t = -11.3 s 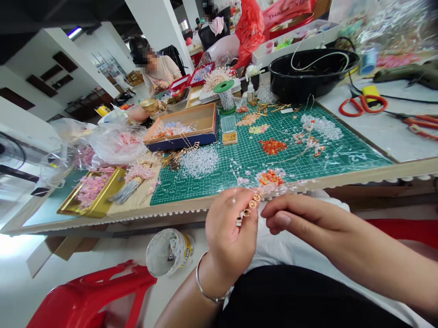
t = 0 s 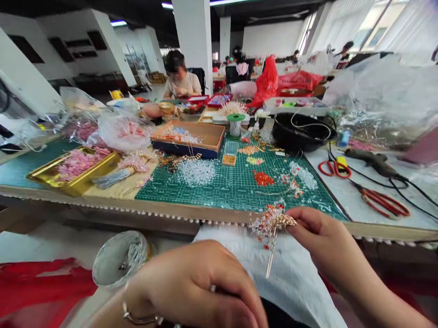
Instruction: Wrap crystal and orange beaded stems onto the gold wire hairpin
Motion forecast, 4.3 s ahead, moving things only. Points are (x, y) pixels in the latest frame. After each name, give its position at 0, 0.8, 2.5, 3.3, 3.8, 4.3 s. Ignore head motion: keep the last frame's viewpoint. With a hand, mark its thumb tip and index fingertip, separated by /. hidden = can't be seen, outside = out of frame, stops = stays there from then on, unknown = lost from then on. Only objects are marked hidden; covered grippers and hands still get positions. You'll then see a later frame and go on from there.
gold hairpin with crystal and orange beads: (274, 224) (262, 273) (260, 295) (246, 202) (271, 219) (263, 211)
left hand: outside (265, 229)/(275, 237) (271, 267)/(245, 279) (239, 200)/(235, 203) (262, 227)/(260, 230) (257, 220)/(248, 229)
right hand: (278, 221)/(279, 229) (265, 254)/(274, 266) (279, 287)/(267, 287) unknown

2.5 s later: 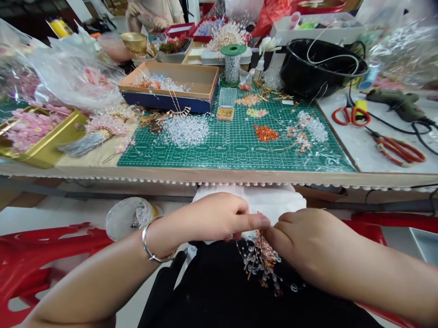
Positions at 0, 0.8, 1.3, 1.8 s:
gold hairpin with crystal and orange beads: (261, 248) (248, 156) (281, 174) (271, 164)
left hand: (277, 225)/(246, 236) (239, 155)/(234, 159) (269, 184)/(266, 187) (262, 176)/(251, 187)

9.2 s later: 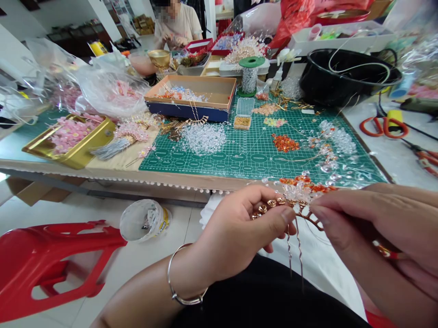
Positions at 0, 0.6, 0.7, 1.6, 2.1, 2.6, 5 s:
gold hairpin with crystal and orange beads: (294, 200) (294, 201) (294, 201) (298, 201) (301, 205) (345, 271) (319, 217)
left hand: (311, 207)/(287, 217) (309, 208)/(286, 216) (308, 207)/(284, 215) (299, 211)/(305, 213) (301, 222)/(307, 212) (332, 271)/(335, 277) (310, 206)/(288, 206)
right hand: (315, 217)/(312, 211) (315, 229)/(307, 223) (315, 226)/(308, 219) (312, 220)/(306, 216) (309, 247)/(315, 213) (344, 192)/(318, 195) (394, 174)/(368, 177)

